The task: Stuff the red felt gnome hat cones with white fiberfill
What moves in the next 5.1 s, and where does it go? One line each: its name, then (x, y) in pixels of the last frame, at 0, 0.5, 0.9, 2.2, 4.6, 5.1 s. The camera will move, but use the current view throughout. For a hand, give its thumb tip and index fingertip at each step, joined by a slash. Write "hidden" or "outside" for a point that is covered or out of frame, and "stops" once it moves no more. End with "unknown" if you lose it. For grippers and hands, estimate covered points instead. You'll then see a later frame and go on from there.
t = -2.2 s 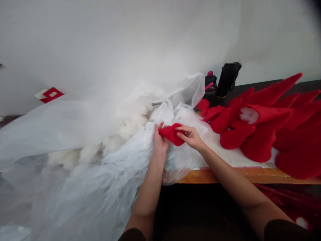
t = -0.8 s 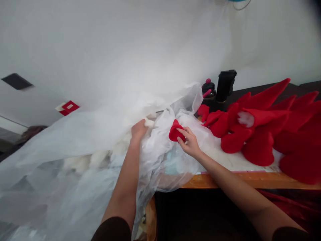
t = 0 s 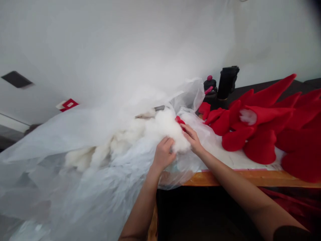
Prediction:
clump of white fiberfill: (169, 129) (170, 129) (173, 134) (180, 136) hidden hidden
left hand: (173, 149)/(172, 150) (173, 150)/(170, 140) (172, 136)/(170, 134) (161, 124)/(160, 123) (181, 136)/(178, 129) (182, 130)/(180, 125)
right hand: (183, 131)/(178, 125) (177, 137)/(179, 120) (176, 143)/(176, 126) (181, 135)/(181, 132) unknown

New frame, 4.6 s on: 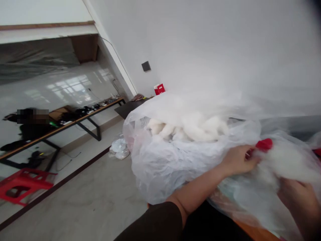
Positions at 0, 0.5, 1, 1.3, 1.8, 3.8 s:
red felt hat cone: (263, 145) (269, 146) (253, 147) (261, 147) (258, 147) (276, 161)
clump of white fiberfill: hidden hidden (268, 164) (272, 160) (264, 163) (277, 185)
left hand: (265, 161)/(262, 151) (265, 154)/(261, 147) (261, 148)/(259, 151) (270, 150)/(267, 150) (258, 155)/(247, 152) (274, 171)/(264, 166)

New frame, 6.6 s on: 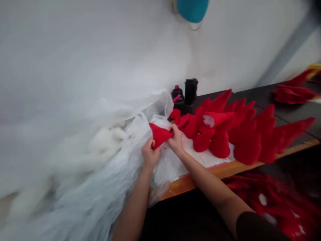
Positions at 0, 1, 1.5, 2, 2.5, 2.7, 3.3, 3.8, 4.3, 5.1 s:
red felt hat cone: (160, 135) (144, 143) (134, 146) (149, 147) (151, 153) (152, 150) (147, 152) (144, 149) (146, 151) (152, 149)
clump of white fiberfill: hidden hidden hidden hidden hidden hidden hidden (151, 159) (154, 162) (162, 163)
left hand: (158, 146)/(153, 150) (153, 141)/(158, 142) (125, 141)/(131, 137) (155, 144)/(156, 144) (151, 145)/(150, 147) (148, 145)/(151, 140) (136, 137)/(140, 146) (131, 140)/(140, 143) (137, 141)/(144, 144) (155, 148)/(156, 144)
right hand: (167, 135)/(168, 133) (150, 155)/(150, 155) (149, 154)/(150, 153) unknown

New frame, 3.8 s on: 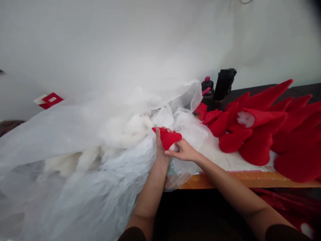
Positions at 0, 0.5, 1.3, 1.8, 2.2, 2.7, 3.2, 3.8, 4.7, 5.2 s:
red felt hat cone: (168, 137) (170, 139) (176, 139) (168, 133) (173, 131) (176, 130) (177, 139) (172, 128) (168, 130) (157, 130)
clump of white fiberfill: (174, 147) (177, 150) (185, 153) (175, 143) (187, 141) hidden hidden hidden (181, 130) (166, 129)
left hand: (157, 127)/(164, 131) (163, 129)/(168, 132) (180, 137)/(180, 134) (167, 128)/(171, 128) (176, 133)/(175, 126) (178, 133)/(180, 130) (176, 131)/(175, 131) (154, 124)/(162, 127) (164, 125)/(171, 124) (157, 125)/(161, 122)
right hand: (165, 154)/(164, 146) (165, 157)/(166, 143) (183, 137)/(170, 139) (166, 154)/(170, 146) (189, 127)/(173, 136) (186, 128)/(171, 138) (169, 154)/(167, 140) (177, 132)/(183, 126) (180, 134)/(181, 125) (192, 124)/(192, 125)

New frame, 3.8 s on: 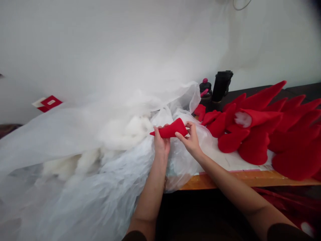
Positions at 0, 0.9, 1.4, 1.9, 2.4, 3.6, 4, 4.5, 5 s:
red felt hat cone: (172, 129) (167, 131) (157, 131) (154, 131) (155, 132) (180, 122) (180, 125) (179, 125) (174, 131)
clump of white fiberfill: hidden (181, 130) (165, 131) (165, 131) (168, 133) hidden (180, 137) (179, 133) (177, 140)
left hand: (154, 125)/(161, 128) (164, 126)/(170, 125) (157, 126)/(161, 123) (152, 126)/(157, 124) (152, 127)/(159, 124) (165, 127)/(168, 129) (179, 136)/(174, 128) (180, 136)/(175, 129) (172, 136)/(168, 139)
right hand: (176, 132)/(183, 126) (180, 134)/(180, 125) (191, 124)/(192, 126) (184, 128)/(185, 128) (177, 139)/(175, 124) (183, 128)/(185, 122) (182, 130)/(182, 134) (181, 130)/(182, 124) (184, 137)/(183, 129)

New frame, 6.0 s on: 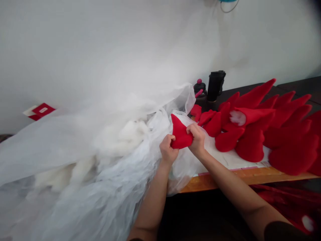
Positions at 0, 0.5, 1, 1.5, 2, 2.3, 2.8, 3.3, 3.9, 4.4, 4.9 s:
red felt hat cone: (180, 134) (171, 129) (163, 133) (169, 131) (166, 142) (171, 142) (169, 139) (170, 138) (173, 136) (171, 137) (164, 138)
clump of white fiberfill: (174, 135) (174, 132) (170, 132) (180, 129) hidden hidden hidden hidden hidden hidden hidden
left hand: (175, 144)/(175, 142) (171, 136)/(165, 130) (160, 132)/(160, 138) (159, 129)/(163, 131) (163, 134)/(165, 136) (174, 137)/(172, 135) (161, 132)/(167, 128) (166, 134)/(169, 130) (165, 135)/(169, 128) (167, 136)/(170, 130) (150, 131)/(157, 131)
right hand: (188, 134)/(188, 136) (174, 143)/(172, 139) (173, 138)/(172, 127) (172, 136)/(174, 136) (163, 163)/(163, 149) (178, 139)/(164, 135) (164, 160)/(164, 144) (168, 158)/(164, 145) (167, 160)/(162, 145) (173, 148)/(163, 137) (173, 134)/(167, 140)

